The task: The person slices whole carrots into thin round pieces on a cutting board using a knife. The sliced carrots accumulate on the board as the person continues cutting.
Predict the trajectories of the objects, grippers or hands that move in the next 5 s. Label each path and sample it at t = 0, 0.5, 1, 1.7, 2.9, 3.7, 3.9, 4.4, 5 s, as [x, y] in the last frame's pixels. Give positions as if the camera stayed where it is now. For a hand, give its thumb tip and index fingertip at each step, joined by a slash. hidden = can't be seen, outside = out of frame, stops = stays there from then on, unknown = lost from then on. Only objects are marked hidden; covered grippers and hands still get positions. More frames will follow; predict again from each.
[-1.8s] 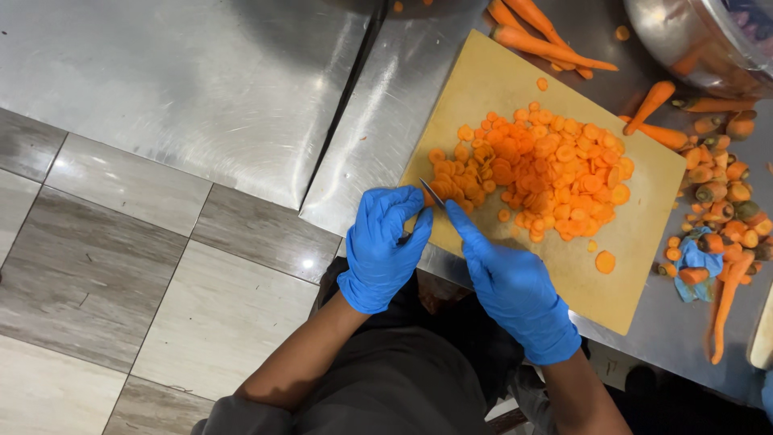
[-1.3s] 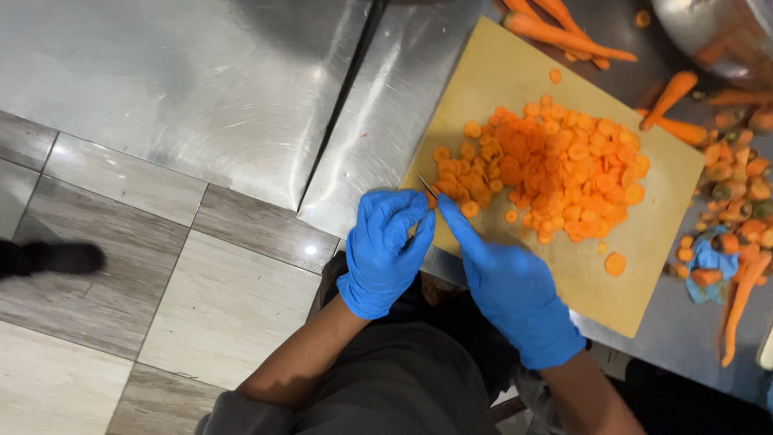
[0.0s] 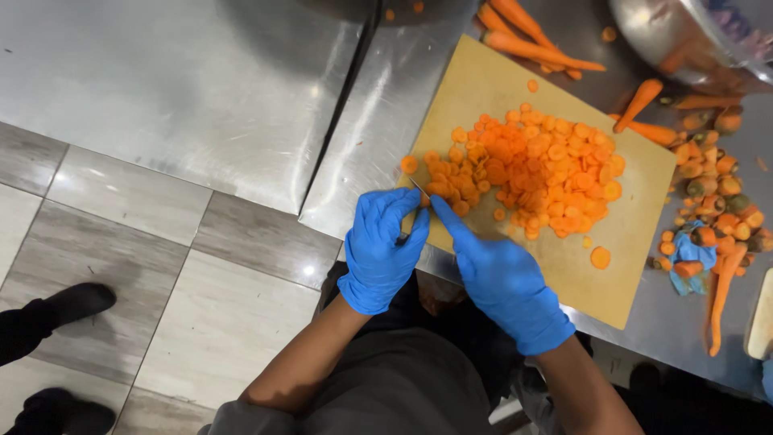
small kitchen knife: [426, 195] [542, 245] [609, 299] [600, 105] hidden hidden hidden hidden [458, 254]
short carrot piece: [424, 201] [433, 218] hidden hidden hidden hidden hidden hidden hidden
long tapered carrot: [540, 53] [540, 53] [540, 53] [528, 104] [542, 198] hidden hidden hidden [376, 250]
pile of carrot slices: [535, 170] [535, 170] [535, 170] [535, 170] [524, 220] [488, 190] [485, 189] [515, 227] [529, 211]
left hand: [424, 211]/[417, 194] [437, 227]/[434, 207] [442, 268]/[461, 248] [334, 192]/[342, 164] [527, 273]/[519, 170] [508, 236]/[519, 180] [493, 236]/[505, 184] [447, 247]/[465, 207] [368, 262]/[373, 227]
right hand: [466, 248]/[442, 202] [533, 290]/[537, 243] [583, 306]/[586, 288] [574, 129]/[586, 113] [438, 193]/[442, 185] [413, 220]/[413, 206] [414, 220]/[413, 205] [455, 213]/[452, 193] [475, 295]/[470, 269]

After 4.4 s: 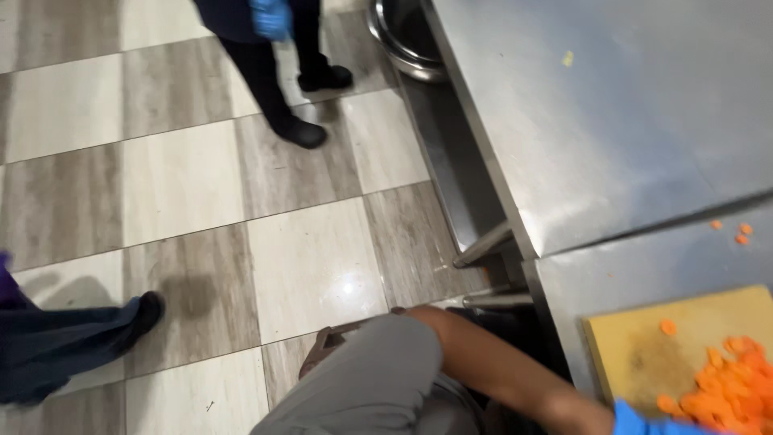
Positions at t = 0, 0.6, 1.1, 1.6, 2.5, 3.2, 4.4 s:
small kitchen knife: hidden [662, 366] [649, 344] [655, 352] [659, 330] [688, 401] [644, 350]
long tapered carrot: hidden [726, 294] [696, 311] [697, 317] [690, 319] [710, 321] [694, 297]
left hand: [663, 349]/[707, 328] [598, 305]/[631, 281] [581, 312]/[615, 294] [581, 316]/[631, 314] [586, 325]/[623, 313] [613, 334]/[643, 326] [598, 336]/[638, 324]
right hand: [672, 336]/[675, 321] [660, 410]/[666, 387] [653, 392]/[660, 383] [641, 406]/[665, 367] [659, 370]/[667, 360] outside/[727, 409] [639, 406]/[653, 361]

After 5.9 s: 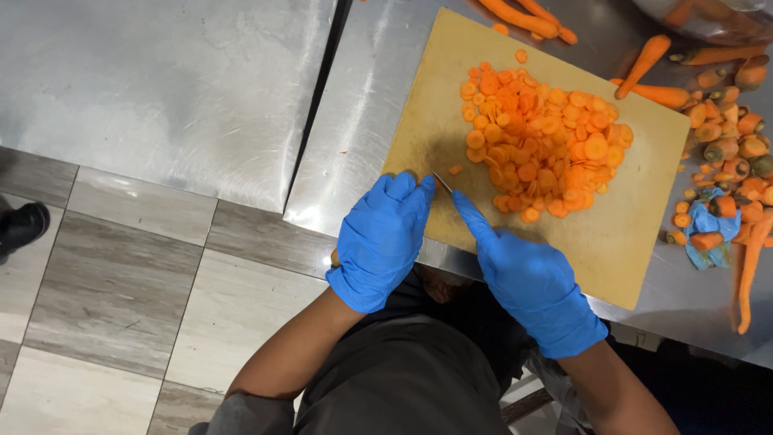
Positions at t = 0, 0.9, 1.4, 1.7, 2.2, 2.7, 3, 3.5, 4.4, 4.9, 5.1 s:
left hand: [417, 213]/[432, 176] [422, 201]/[423, 190] [408, 219]/[428, 179] [407, 220]/[426, 180] [401, 239]/[417, 195] [399, 229]/[414, 191] [402, 226]/[416, 193] [402, 228]/[416, 195] [405, 223]/[413, 196] [402, 222]/[409, 197] [404, 219]/[405, 200]

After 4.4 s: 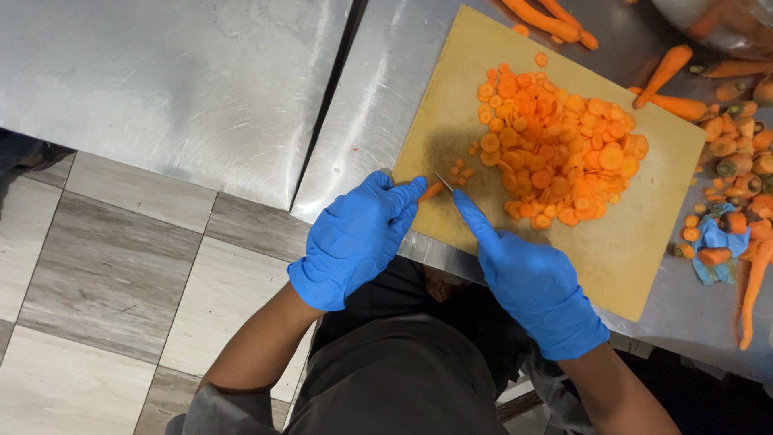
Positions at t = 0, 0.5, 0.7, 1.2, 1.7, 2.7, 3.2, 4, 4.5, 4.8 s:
small kitchen knife: [449, 188] [445, 188] [443, 185] [441, 186] [444, 183] [435, 182] [430, 182] [434, 180] [433, 177] [426, 183]
left hand: [411, 209]/[421, 182] [408, 209]/[417, 184] [410, 206]/[413, 186] [410, 203]/[411, 184] [405, 205]/[408, 187] [406, 203]/[405, 184] [408, 202]/[404, 189] [407, 200]/[400, 193] [407, 198]/[402, 188] [405, 195]/[400, 186]
right hand: [493, 241]/[463, 197] [490, 241]/[457, 197] [494, 240]/[458, 193] [478, 241]/[458, 195] [473, 235]/[452, 191] [472, 232]/[447, 189] [468, 239]/[447, 189] [468, 237]/[448, 189] [467, 232]/[445, 185] [463, 235]/[439, 190]

